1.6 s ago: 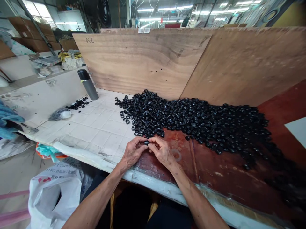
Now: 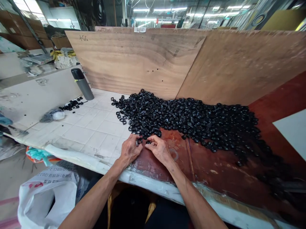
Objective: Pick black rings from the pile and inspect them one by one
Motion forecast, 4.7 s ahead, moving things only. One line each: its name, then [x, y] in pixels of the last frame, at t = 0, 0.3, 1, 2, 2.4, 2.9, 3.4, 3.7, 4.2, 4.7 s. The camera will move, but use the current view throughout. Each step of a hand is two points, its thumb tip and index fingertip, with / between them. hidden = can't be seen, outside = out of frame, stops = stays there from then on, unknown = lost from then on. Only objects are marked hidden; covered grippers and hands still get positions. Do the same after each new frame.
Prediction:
black plastic ring: [148, 142] [144, 141] [145, 139] [144, 141] [145, 142] [144, 140] [144, 143] [145, 170] [152, 163] [152, 163]
left hand: [139, 144]/[140, 138] [141, 145]/[146, 139] [145, 144]/[145, 137] [144, 144]/[146, 141] [144, 146]/[147, 143] [144, 142]/[144, 138] [144, 145]/[146, 141] [146, 166]/[141, 168] [144, 140]/[146, 136] [143, 139]/[146, 139]
right hand: [147, 145]/[147, 141] [149, 142]/[145, 139] [148, 143]/[147, 139] [147, 142]/[144, 142] [149, 139]/[146, 141] [147, 142]/[149, 149] [148, 143]/[146, 144] [162, 137]/[162, 133] [155, 141]/[155, 136] [153, 143]/[152, 142]

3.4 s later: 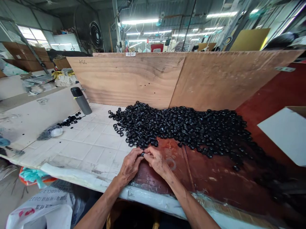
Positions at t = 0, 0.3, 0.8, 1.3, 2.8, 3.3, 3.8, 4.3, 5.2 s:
black plastic ring: [142, 154] [145, 184] [151, 175] [151, 175] hidden hidden hidden hidden hidden
black plastic ring: hidden hidden [152, 148] [150, 152] [144, 153] stops
left hand: [141, 156]/[144, 153] [144, 179]/[140, 182] [143, 151]/[144, 147] [141, 151]/[144, 150] [141, 159]/[142, 153] [143, 157]/[141, 151] stops
right hand: [146, 155]/[144, 155] [159, 147]/[159, 143] [153, 151]/[153, 146] [151, 154]/[150, 153] [147, 156]/[146, 152] [145, 155]/[146, 152] [146, 154]/[146, 153] stops

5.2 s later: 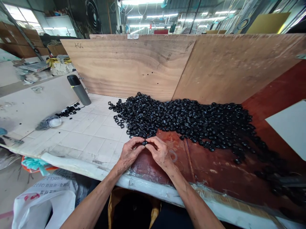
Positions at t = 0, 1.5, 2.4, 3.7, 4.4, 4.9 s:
black plastic ring: [144, 143] [144, 142] [143, 147] [143, 149] [142, 177] hidden
left hand: [143, 146]/[144, 142] [144, 145]/[145, 141] [142, 149]/[146, 145] [140, 154]/[145, 149] [141, 175]/[141, 174] [138, 140]/[133, 120]
right hand: [148, 144]/[146, 143] [147, 144]/[145, 147] [144, 145]/[145, 150] [143, 145]/[143, 151] [141, 149]/[144, 154] [145, 146]/[144, 141]

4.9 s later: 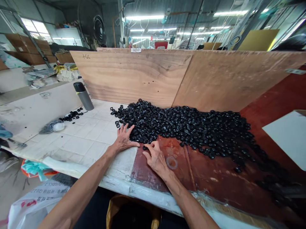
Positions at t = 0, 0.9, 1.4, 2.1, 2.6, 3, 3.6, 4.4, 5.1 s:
left hand: [139, 146]/[134, 126] [136, 160]/[135, 151] [136, 161]/[137, 157] [139, 157]/[135, 158] [140, 160]/[138, 159] [141, 162]/[139, 162] [140, 164]/[138, 164] [136, 163]/[137, 157] [138, 161]/[137, 156]
right hand: [146, 152]/[144, 147] [149, 157]/[145, 152] [151, 155]/[148, 153] [214, 137]/[227, 136] [186, 138]/[195, 132] [165, 140]/[172, 132] [155, 162]/[166, 146] [151, 160]/[148, 157] [149, 157]/[149, 157]

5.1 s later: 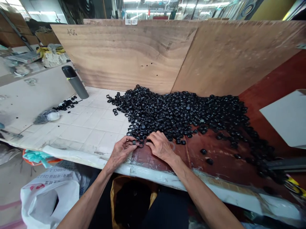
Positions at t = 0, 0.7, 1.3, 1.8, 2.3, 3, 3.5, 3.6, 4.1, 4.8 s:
black plastic ring: [134, 142] [138, 143] [139, 144] [139, 144] [137, 146] [136, 158] [134, 181] hidden hidden hidden
left hand: [137, 146]/[136, 141] [138, 146]/[137, 142] [138, 147]/[139, 143] [138, 147]/[139, 143] [136, 149]/[138, 145] [136, 162]/[139, 158] [129, 183]/[136, 180] [135, 184]/[135, 180] [139, 148]/[140, 147] [140, 153]/[142, 148]
right hand: [148, 141]/[147, 141] [145, 143]/[144, 140] [142, 145]/[140, 142] [141, 145]/[139, 143] [140, 149]/[139, 144] [139, 160]/[139, 157] [136, 174]/[136, 177] [143, 167]/[144, 172] [150, 144]/[150, 145] [144, 151]/[141, 147]

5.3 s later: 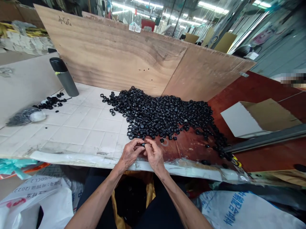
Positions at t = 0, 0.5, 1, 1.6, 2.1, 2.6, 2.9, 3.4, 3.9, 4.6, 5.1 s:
black plastic ring: hidden hidden hidden hidden [142, 138] [142, 143] [144, 145] stops
left hand: [144, 147]/[145, 144] [143, 147]/[144, 143] [145, 149]/[145, 146] [147, 168]/[154, 166] [143, 141]/[143, 136] [142, 146]/[144, 144] [144, 149]/[142, 142] [144, 148]/[145, 144] [143, 148]/[143, 145] stops
right hand: [148, 145]/[145, 141] [148, 145]/[144, 153] [148, 147]/[147, 151] [148, 156]/[148, 164] [162, 143]/[161, 137] [151, 145]/[151, 143] [148, 147]/[146, 142] [146, 146]/[144, 144] [145, 146]/[143, 145] [144, 146]/[144, 140] [148, 145]/[145, 152]

